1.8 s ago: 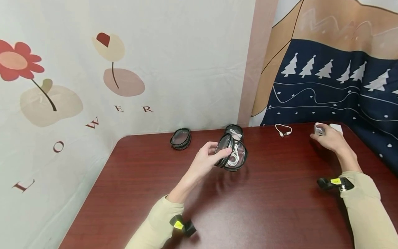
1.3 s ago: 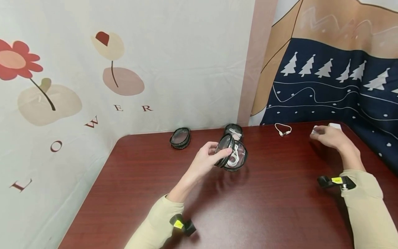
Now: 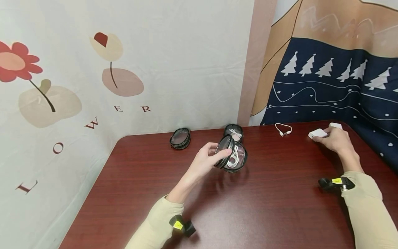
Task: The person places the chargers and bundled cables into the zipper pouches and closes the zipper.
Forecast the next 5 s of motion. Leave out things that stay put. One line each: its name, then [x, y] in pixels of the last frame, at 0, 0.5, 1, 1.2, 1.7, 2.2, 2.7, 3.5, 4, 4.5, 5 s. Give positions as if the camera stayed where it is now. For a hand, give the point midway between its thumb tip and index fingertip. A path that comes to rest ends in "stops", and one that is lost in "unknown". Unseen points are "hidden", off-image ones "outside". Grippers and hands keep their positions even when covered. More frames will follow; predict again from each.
white cube charger: [318, 134] [314, 128] [310, 122] [309, 119] [302, 116] [291, 117] [282, 119] [264, 128] [251, 139] [242, 146] [238, 152]
right hand: [317, 136] [313, 130] [309, 122] [307, 120] [300, 116] [289, 118] [280, 121] [261, 130] [248, 141] [239, 149] [233, 154]

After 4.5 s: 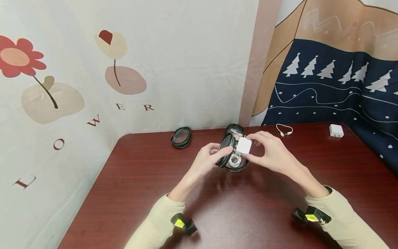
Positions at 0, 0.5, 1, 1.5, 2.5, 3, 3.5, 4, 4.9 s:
white cube charger: [244, 146] [239, 151] [237, 152] [237, 150] stops
right hand: [240, 148] [235, 154] [233, 153] [235, 152] [235, 154] [235, 151] [234, 153] [233, 152] [233, 148]

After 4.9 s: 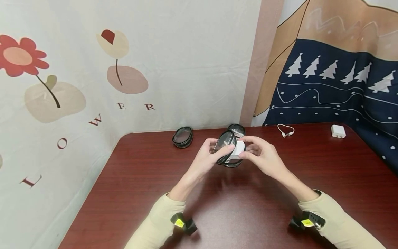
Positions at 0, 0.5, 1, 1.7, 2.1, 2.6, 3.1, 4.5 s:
round clear zipper pouch with black trim: [228, 149] [228, 149] [228, 150] [227, 152] [226, 153] [227, 154] [228, 156] [228, 159]
white cube charger: [238, 149] [236, 149] [235, 150] [229, 152] [229, 152] [231, 154] [232, 156] [233, 158]
left hand: [221, 145] [219, 143] [219, 143] [221, 146] [223, 148] [223, 149] [224, 150] [226, 156]

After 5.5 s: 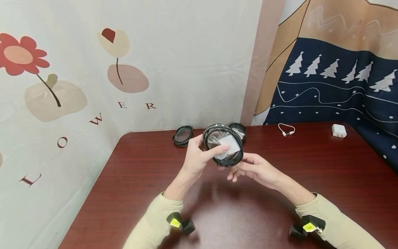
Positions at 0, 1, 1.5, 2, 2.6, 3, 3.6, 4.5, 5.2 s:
round clear zipper pouch with black trim: [223, 145] [230, 152] [232, 153] [228, 150] [221, 144] [220, 144] [221, 145] [225, 148] [226, 149]
white cube charger: [229, 145] [236, 153] [238, 155] [234, 150] [226, 144] [225, 145] [226, 146] [230, 151] [231, 153]
left hand: [221, 141] [230, 148] [231, 151] [226, 145] [219, 140] [218, 140] [219, 141] [223, 145] [224, 150]
right hand: [225, 163] [222, 174] [224, 172] [227, 170] [232, 164] [238, 160] [243, 158] [247, 153] [247, 153]

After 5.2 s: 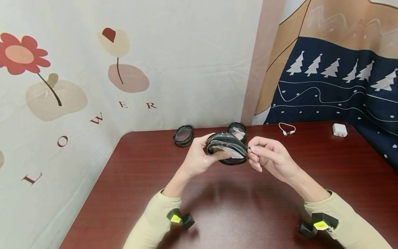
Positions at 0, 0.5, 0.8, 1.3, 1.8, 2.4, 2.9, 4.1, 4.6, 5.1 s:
round clear zipper pouch with black trim: [227, 149] [226, 149] [226, 149] [225, 148] [226, 149] [231, 153] [229, 150] [232, 159] [233, 162] [233, 165]
left hand: [225, 149] [225, 149] [225, 149] [222, 149] [223, 149] [230, 154] [226, 151] [232, 162] [230, 166] [230, 169]
right hand: [247, 153] [246, 154] [246, 154] [244, 154] [244, 158] [248, 156] [248, 152] [247, 160] [245, 163] [243, 165]

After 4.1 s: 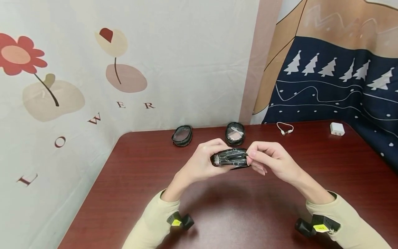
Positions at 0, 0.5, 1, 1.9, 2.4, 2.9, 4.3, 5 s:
round clear zipper pouch with black trim: [230, 158] [231, 161] [231, 164] [229, 166] [228, 167] [228, 167] [228, 150] [228, 148]
left hand: [230, 161] [228, 165] [227, 168] [223, 171] [221, 171] [220, 171] [221, 152] [220, 149]
right hand: [245, 159] [242, 162] [240, 164] [235, 167] [233, 169] [231, 170] [243, 151] [242, 148]

